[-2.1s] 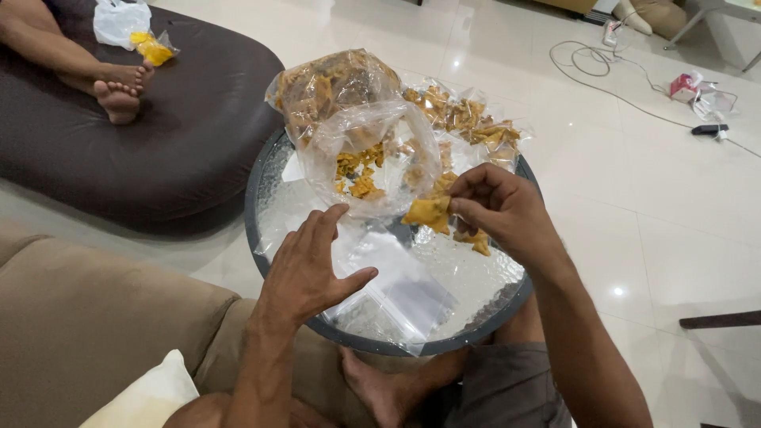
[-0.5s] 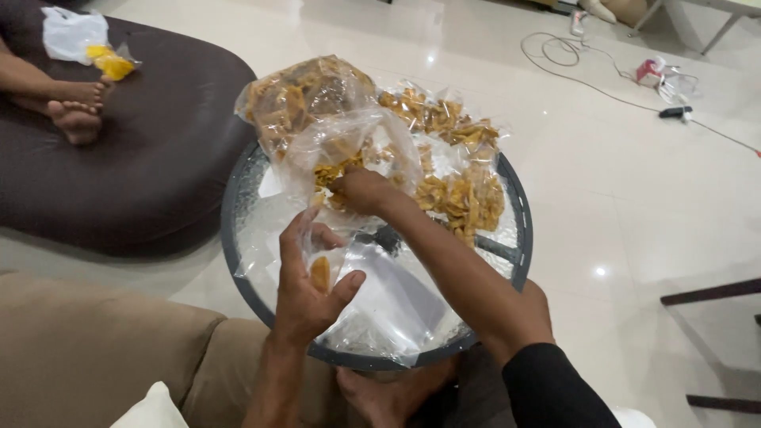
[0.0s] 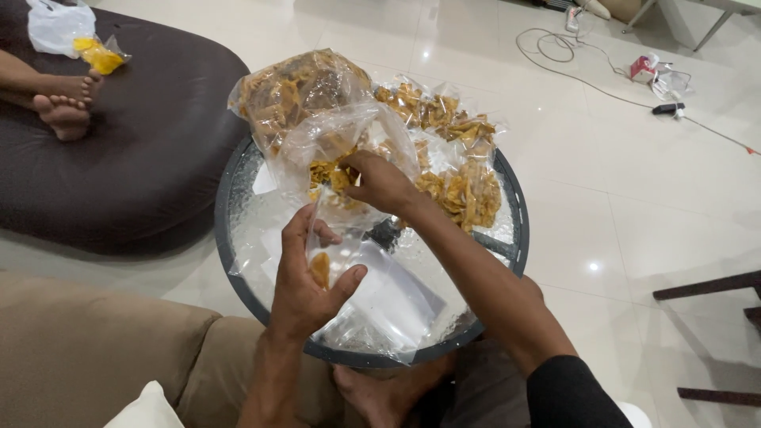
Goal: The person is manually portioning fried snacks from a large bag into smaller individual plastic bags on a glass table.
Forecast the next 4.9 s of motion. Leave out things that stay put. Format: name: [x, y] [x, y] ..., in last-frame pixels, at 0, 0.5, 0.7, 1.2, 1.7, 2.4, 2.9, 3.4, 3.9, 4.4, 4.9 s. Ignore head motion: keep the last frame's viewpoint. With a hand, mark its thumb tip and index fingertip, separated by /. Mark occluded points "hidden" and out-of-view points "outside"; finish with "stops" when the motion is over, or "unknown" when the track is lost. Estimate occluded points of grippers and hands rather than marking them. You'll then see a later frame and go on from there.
small clear plastic bag: [323, 250] [330, 254] [332, 256] [337, 258] [342, 244] [296, 249] [292, 241] [319, 248] [335, 253] stops
golden fried chip: [320, 269] [328, 267] [331, 269] [337, 273] hidden hidden hidden hidden hidden hidden hidden
golden fried chip: [346, 166] [405, 194] [401, 215] [372, 233] [343, 261] hidden hidden hidden hidden hidden hidden
golden fried chip: hidden hidden hidden hidden hidden hidden [338, 176] [384, 182] [401, 230] [381, 238] [361, 248]
left hand: [361, 268]/[311, 207] [372, 265]/[324, 204] [376, 266]/[328, 206] [380, 273]/[336, 209] [370, 266]/[336, 214] [329, 273]/[298, 210] [322, 263]/[293, 202] [353, 265]/[304, 205] [373, 272]/[328, 211] [372, 277]/[336, 212] [377, 278]/[338, 212]
right hand: [346, 191]/[339, 165] [414, 211]/[408, 166] [418, 235]/[408, 194] [390, 243]/[383, 225] [332, 199]/[340, 183] [347, 178]/[346, 170] [340, 179]/[348, 177] [402, 182]/[403, 170] [427, 223]/[413, 216] [398, 225]/[389, 218] [374, 238]/[380, 229]

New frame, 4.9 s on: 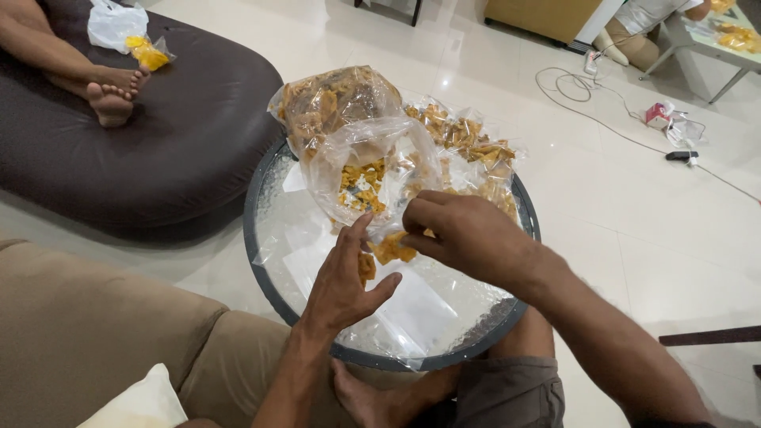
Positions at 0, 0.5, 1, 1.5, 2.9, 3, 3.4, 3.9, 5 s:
small clear plastic bag: [369, 253] [366, 242] [377, 256] [384, 247] [321, 235] [326, 234] [353, 243] [368, 246] [372, 245]
golden fried chip: [391, 247] [370, 231] [380, 260] [388, 242] [331, 229] [335, 227] [363, 242] hidden hidden
golden fried chip: hidden hidden hidden hidden hidden [370, 173] [431, 189] [396, 234] [386, 245]
left hand: [400, 279]/[370, 213] [392, 271]/[365, 212] [394, 285]/[382, 222] [394, 272]/[389, 234] [330, 261]/[319, 235] [333, 261]/[322, 234] [354, 269]/[343, 238] [364, 271]/[355, 239] [357, 257]/[344, 223]
right hand: [404, 239]/[411, 231] [394, 223]/[388, 217] [393, 255]/[392, 252] [399, 230]/[408, 230] [363, 170]/[372, 159] [373, 179]/[378, 161] [444, 202]/[445, 174] [410, 238]/[404, 223] [409, 256]/[392, 238]

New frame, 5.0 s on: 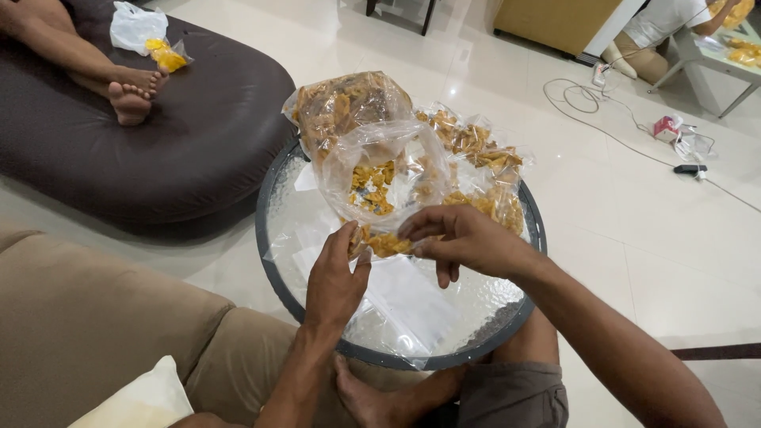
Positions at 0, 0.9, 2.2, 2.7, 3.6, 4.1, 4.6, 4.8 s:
small clear plastic bag: [382, 243] [382, 237] [371, 248] [363, 255] [348, 256] [340, 244] [355, 239] [360, 240]
golden fried chip: [395, 244] [390, 227] hidden hidden hidden hidden hidden hidden
small dark-flecked fried chip: hidden hidden hidden hidden hidden hidden [395, 178] [415, 179]
left hand: [366, 255]/[354, 222] [391, 260]/[361, 213] [360, 240]/[361, 229] [345, 238]/[346, 238] [365, 277]/[353, 257] [345, 248]/[340, 238] [363, 256]/[355, 235] [375, 263]/[360, 238]
right hand: [418, 253]/[402, 236] [419, 227]/[403, 227] [382, 260]/[385, 255] [377, 261]/[375, 257] [383, 202]/[379, 197] [391, 186]/[392, 176] [397, 185]/[401, 177] [424, 187]/[422, 173]

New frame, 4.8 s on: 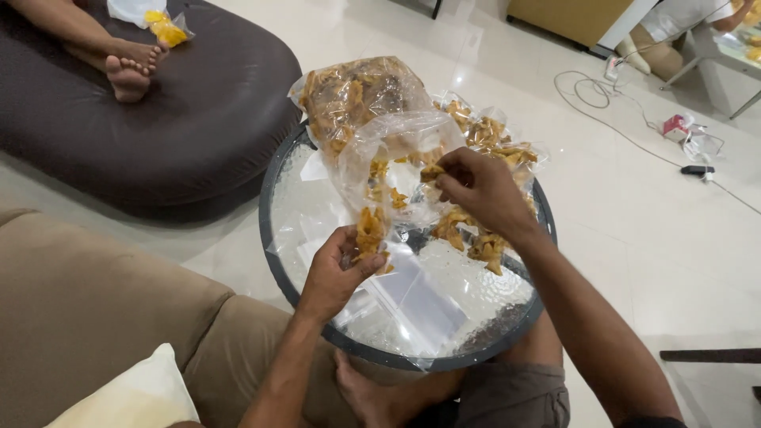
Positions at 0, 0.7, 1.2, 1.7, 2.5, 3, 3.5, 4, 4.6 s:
small clear plastic bag: [371, 235] [385, 244] [385, 249] [384, 246] [387, 248] [373, 235] [359, 233] stops
small dark-flecked fried chip: [432, 174] [399, 211] [398, 239] [389, 241] hidden hidden hidden hidden hidden
left hand: [386, 260]/[371, 234] [399, 272]/[380, 241] [401, 275]/[382, 238] [402, 268]/[377, 232] [402, 275]/[389, 238] [388, 261]/[376, 230] [375, 255]/[359, 220] [374, 250]/[360, 221] [364, 247]/[350, 223]
right hand: [441, 183]/[438, 168] [412, 210]/[413, 204] [403, 232]/[408, 233] [393, 233]/[397, 238] [408, 234]/[407, 224] [413, 239]/[405, 200] [390, 269]/[383, 265] [387, 270]/[379, 253] [388, 264]/[388, 262]

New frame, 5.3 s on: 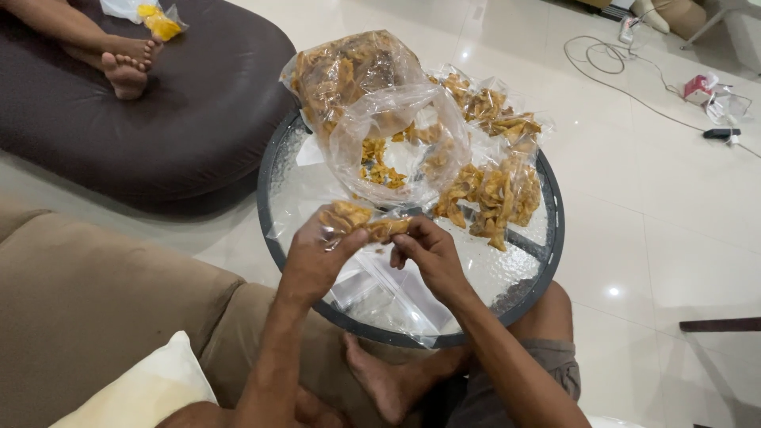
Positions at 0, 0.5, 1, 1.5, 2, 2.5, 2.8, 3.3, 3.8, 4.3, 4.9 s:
small clear plastic bag: [360, 224] [348, 233] [362, 204] [370, 204] [359, 210] [367, 214] [377, 223] [391, 234] [389, 241] [391, 241] [382, 221]
left hand: [368, 234]/[356, 208] [319, 202]/[338, 197] [356, 226]/[346, 192] [384, 242]/[371, 208] [379, 249]/[364, 215] [386, 254]/[370, 218] [389, 260]/[379, 219] [394, 268]/[388, 219] [391, 267]/[392, 221] [395, 272]/[395, 224] [381, 254]/[371, 206]
right hand: [398, 237]/[393, 232] [390, 239]/[380, 239] [390, 240]/[387, 234] [379, 250]/[385, 251] [390, 251]/[395, 251] [389, 247]/[388, 242] [430, 216]/[427, 186] [426, 233]/[426, 202] [420, 256]/[415, 239] [431, 259]/[432, 251] [414, 225]/[410, 218]

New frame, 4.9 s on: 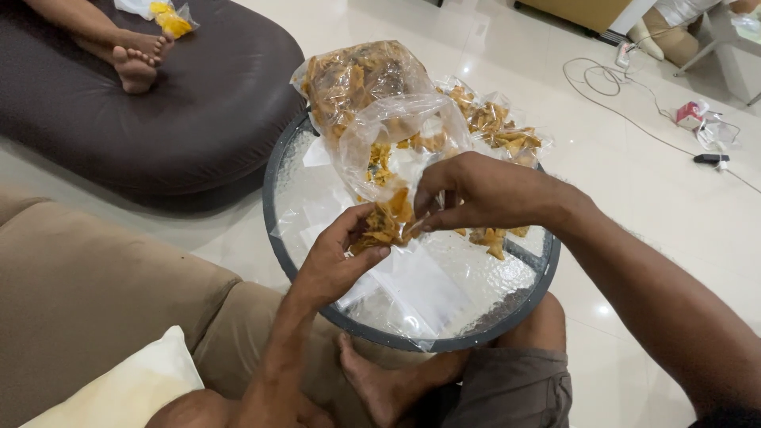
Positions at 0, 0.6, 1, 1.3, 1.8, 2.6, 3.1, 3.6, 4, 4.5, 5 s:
small clear plastic bag: [389, 221] [388, 218] [388, 217] [400, 211] [382, 224] [402, 250] [407, 225] [391, 237] [399, 241] [397, 246] [403, 252]
left hand: [386, 254]/[378, 207] [384, 251]/[376, 204] [388, 250]/[377, 203] [373, 237]/[358, 184] [399, 254]/[386, 230] [392, 263]/[396, 247] [405, 221]/[411, 204] [388, 233]/[396, 217] [396, 240]/[403, 224] [399, 247]/[412, 238] [407, 259]/[417, 244]
right hand: [421, 225]/[417, 219] [421, 227]/[405, 229] [419, 204]/[415, 203] [422, 212]/[409, 209] [403, 227]/[393, 229] [402, 267]/[400, 250] [423, 245]/[414, 221] [404, 263]/[397, 238] [413, 256]/[403, 235] [410, 268]/[401, 243] [408, 282]/[397, 252]

